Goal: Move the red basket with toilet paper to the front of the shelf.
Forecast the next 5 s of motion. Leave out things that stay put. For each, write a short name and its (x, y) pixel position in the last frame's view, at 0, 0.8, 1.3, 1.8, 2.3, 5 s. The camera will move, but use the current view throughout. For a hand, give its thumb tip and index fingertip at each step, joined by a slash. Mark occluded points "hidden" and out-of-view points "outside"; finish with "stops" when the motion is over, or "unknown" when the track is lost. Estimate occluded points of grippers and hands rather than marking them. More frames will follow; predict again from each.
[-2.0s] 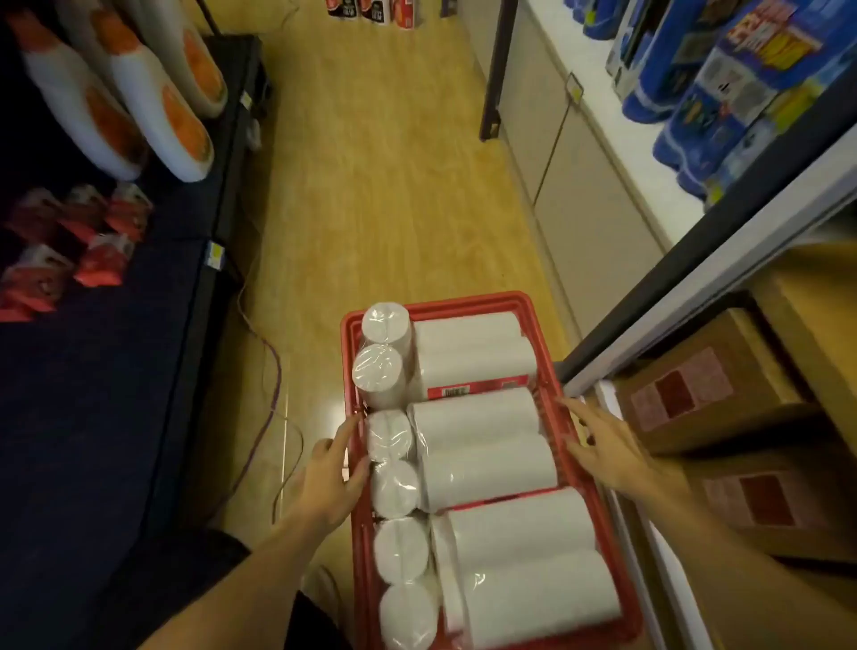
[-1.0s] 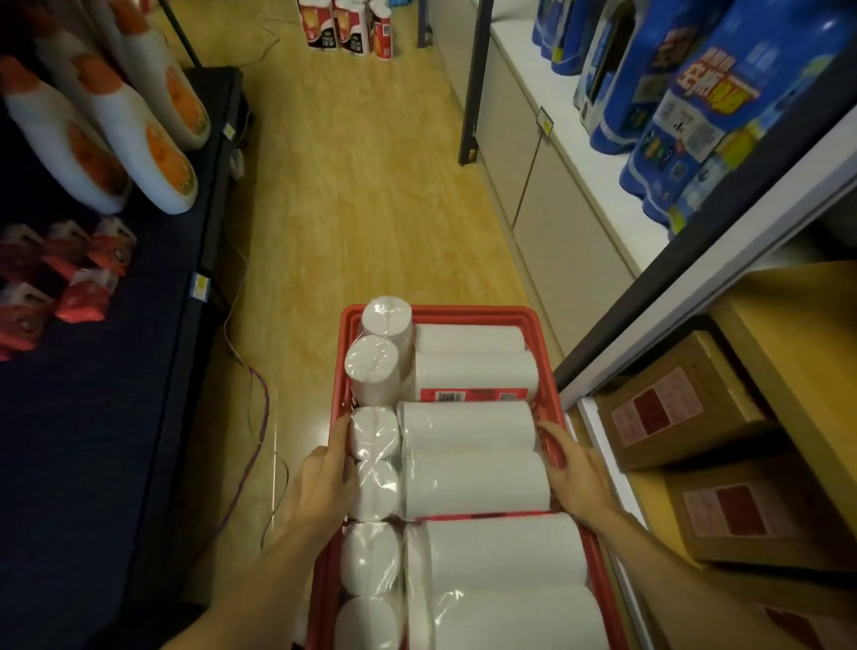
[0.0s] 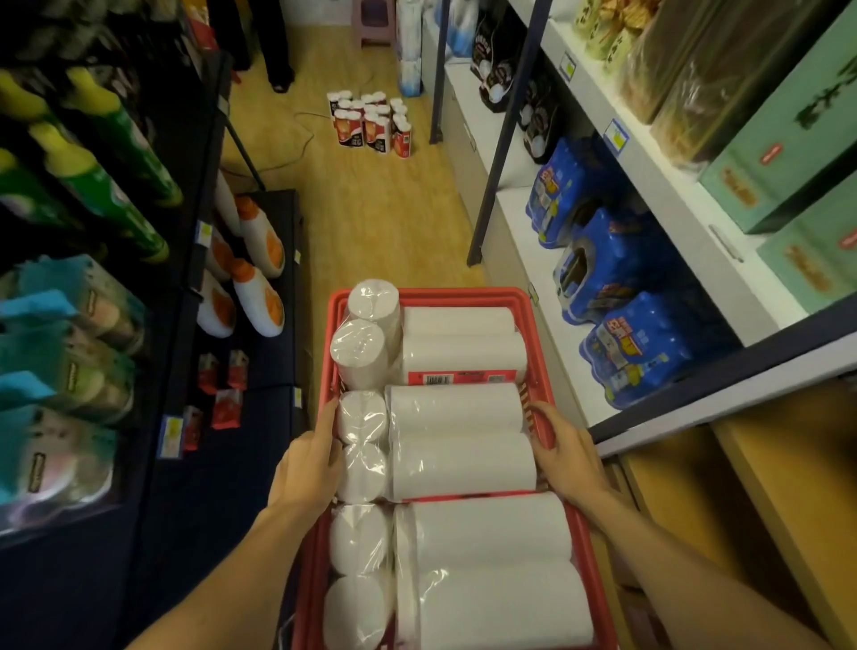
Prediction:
red plastic basket: (442, 476) (463, 288) (422, 193) (415, 134) (405, 82) (402, 161)
two-roll toilet paper pack: (367, 330) (373, 183) (350, 113) (365, 66) (370, 25) (432, 136)
two-roll toilet paper pack: (462, 343) (453, 192) (419, 122) (420, 81) (418, 41) (435, 160)
two-roll toilet paper pack: (461, 440) (469, 257) (430, 169) (422, 114) (414, 67) (404, 157)
two-roll toilet paper pack: (363, 445) (392, 267) (365, 175) (369, 112) (367, 60) (400, 137)
left hand: (331, 443)/(332, 391) (363, 269)/(355, 232) (341, 175)/(333, 151) (352, 111)/(348, 95) (352, 60)/(351, 49) (400, 136)/(403, 139)
right hand: (526, 437)/(526, 404) (526, 245)/(518, 226) (477, 163)/(472, 150) (463, 116)/(459, 107) (451, 70)/(450, 67) (409, 175)/(416, 177)

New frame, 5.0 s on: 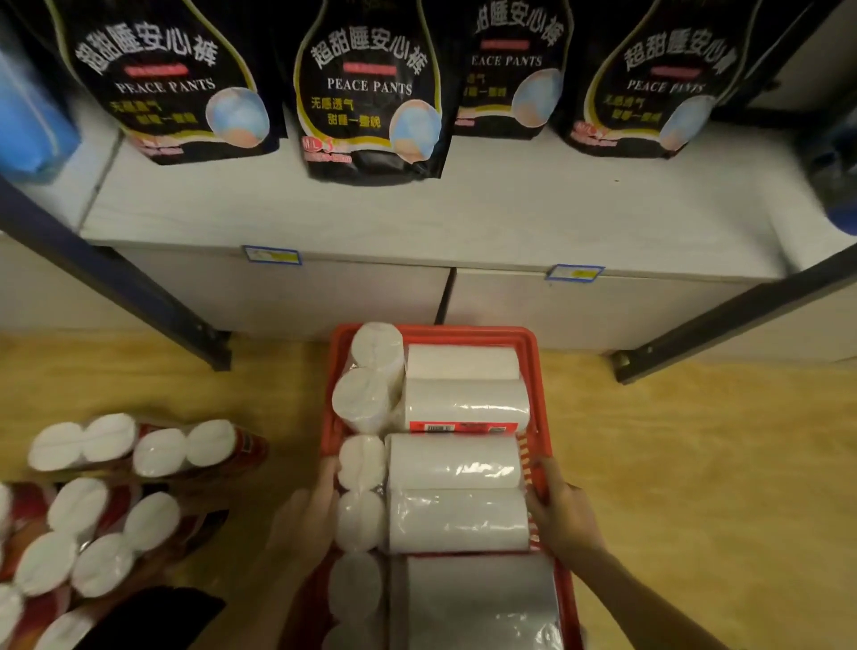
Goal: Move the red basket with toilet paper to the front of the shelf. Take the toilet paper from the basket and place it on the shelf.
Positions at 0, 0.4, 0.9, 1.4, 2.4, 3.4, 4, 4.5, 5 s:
two-roll toilet paper pack: (370, 375) (367, 356) (372, 351) (376, 350) (281, 204) hidden hidden hidden hidden
two-roll toilet paper pack: (463, 389) (461, 376) (456, 374) (461, 373) (541, 211) hidden hidden hidden hidden
two-roll toilet paper pack: (360, 490) (350, 474) (350, 474) (350, 474) (350, 474) (350, 474) (350, 474) hidden hidden
left hand: (339, 486)/(339, 472) (327, 458)/(327, 427) (394, 378)/(347, 339) (401, 367)/(346, 330) (231, 106)/outside unknown
right hand: (524, 488)/(528, 464) (511, 462)/(528, 420) (431, 416)/(442, 356) (436, 401)/(421, 356) (450, 326)/(492, 148) unknown

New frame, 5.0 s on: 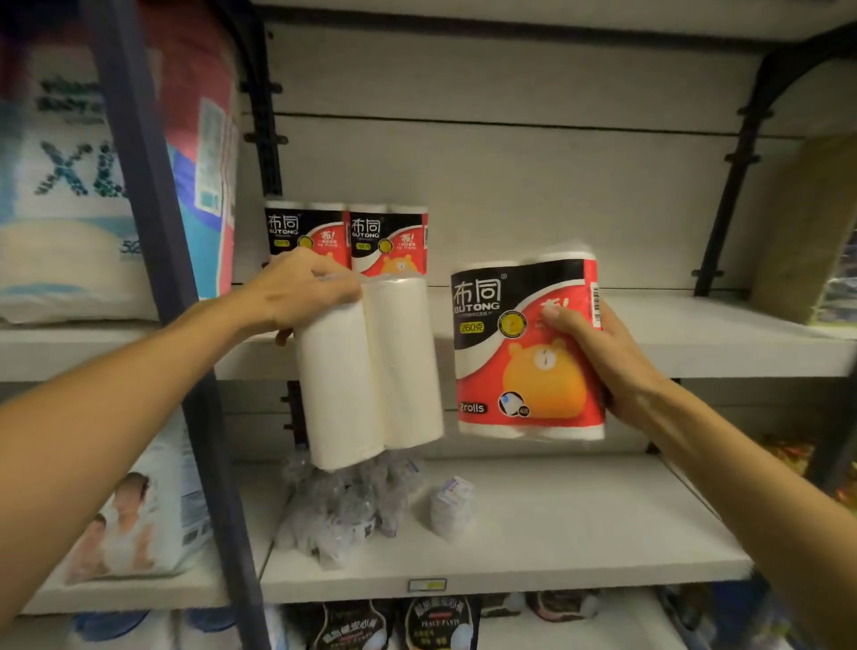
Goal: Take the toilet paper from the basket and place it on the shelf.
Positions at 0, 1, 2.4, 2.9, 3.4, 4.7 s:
two-roll toilet paper pack: (368, 371) (383, 312) (456, 222) (487, 260) (519, 254) (542, 257)
two-roll toilet paper pack: (528, 348) (473, 252) (460, 250) stops
left hand: (365, 286)/(353, 311) (344, 239)/(339, 266) (428, 260)/(454, 201) (439, 298)/(482, 274) (464, 305)/(456, 274) (473, 274)/(473, 264)
right hand: (534, 313)/(540, 302) (481, 230)/(493, 227) (549, 243)/(552, 240) (529, 217)/(514, 271) (522, 237)/(545, 245) (522, 250)/(584, 221)

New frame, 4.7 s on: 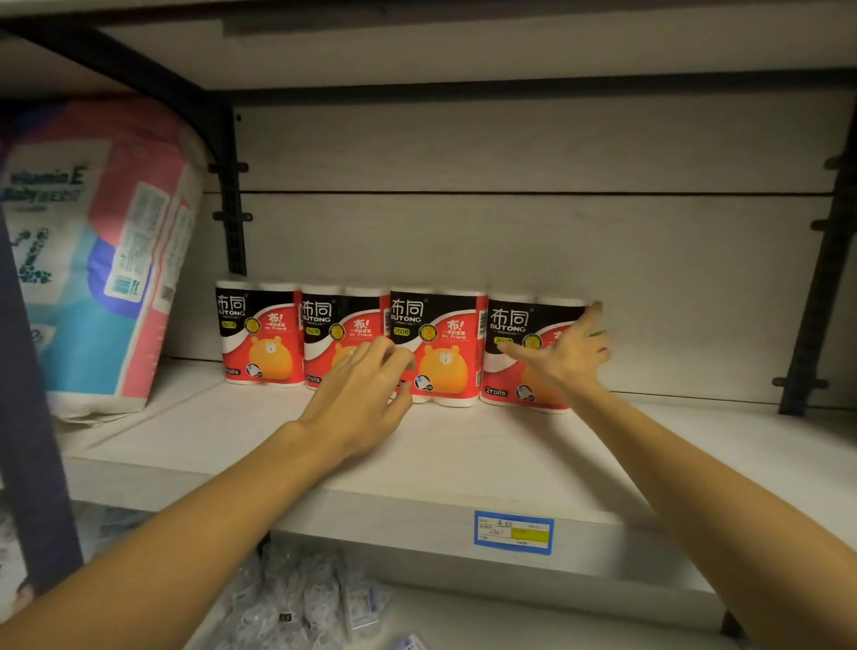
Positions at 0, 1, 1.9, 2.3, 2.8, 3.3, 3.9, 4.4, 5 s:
left hand: (404, 384)/(408, 369) (384, 392)/(383, 382) (420, 458)/(417, 437) (362, 645)/(354, 638) outside outside outside outside outside
right hand: (498, 345)/(591, 310) (465, 359)/(564, 297) (435, 398)/(524, 311) (411, 557)/(433, 548) outside outside outside outside outside

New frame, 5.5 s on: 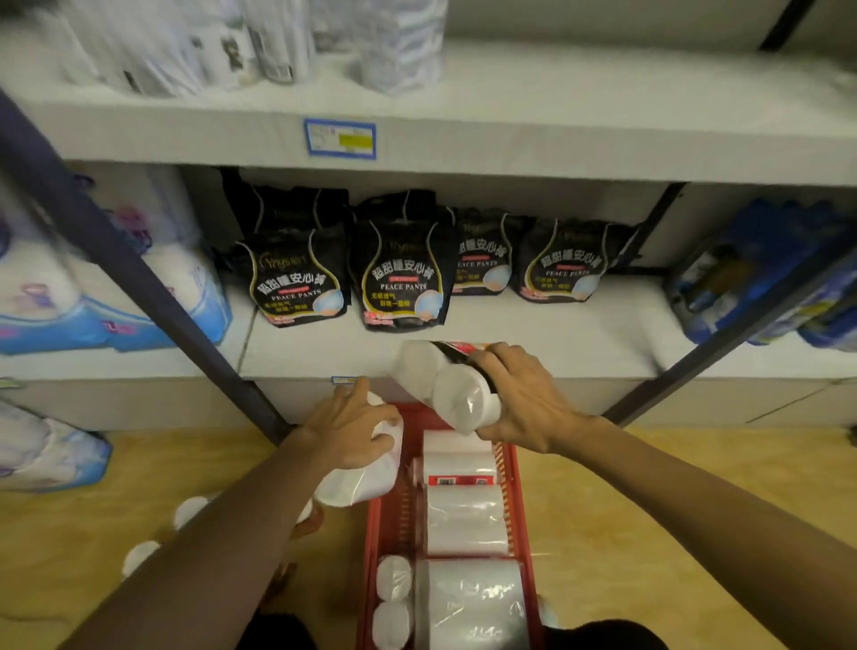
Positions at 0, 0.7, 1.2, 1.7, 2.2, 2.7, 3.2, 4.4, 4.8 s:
two-roll toilet paper pack: (455, 385) (297, 3) hidden hidden hidden hidden hidden outside outside
two-roll toilet paper pack: (362, 462) outside hidden hidden hidden hidden hidden hidden hidden
left hand: (390, 431)/(398, 413) (254, 293)/(275, 251) unknown
right hand: (467, 432)/(466, 358) (343, 195)/(299, 41) unknown

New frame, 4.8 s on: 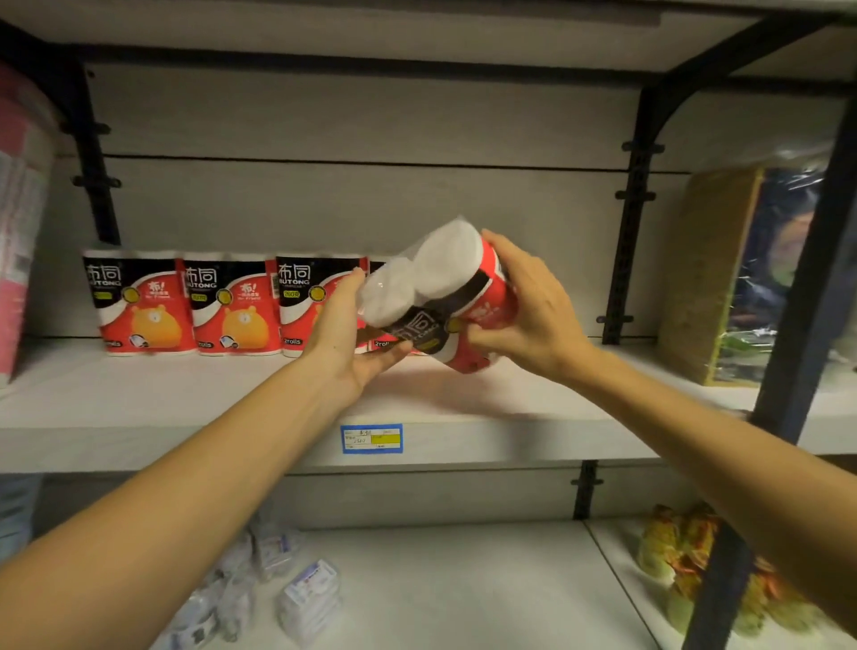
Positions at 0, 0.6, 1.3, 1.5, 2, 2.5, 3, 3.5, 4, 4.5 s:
two-roll toilet paper pack: (439, 298) (558, 290) (579, 304) (576, 304) (578, 304) (571, 307) (571, 307) hidden hidden hidden
left hand: (374, 276)/(388, 286) (437, 299)/(443, 310) (444, 303)/(445, 311) (444, 302)/(446, 308) (441, 325)/(441, 328) (313, 389)/(320, 393) outside outside outside outside
right hand: (462, 328)/(481, 237) (555, 285)/(607, 251) (581, 292)/(606, 287) (575, 290)/(605, 288) (569, 308)/(607, 294) (414, 339)/(423, 333) (329, 628)/(352, 621) outside outside outside

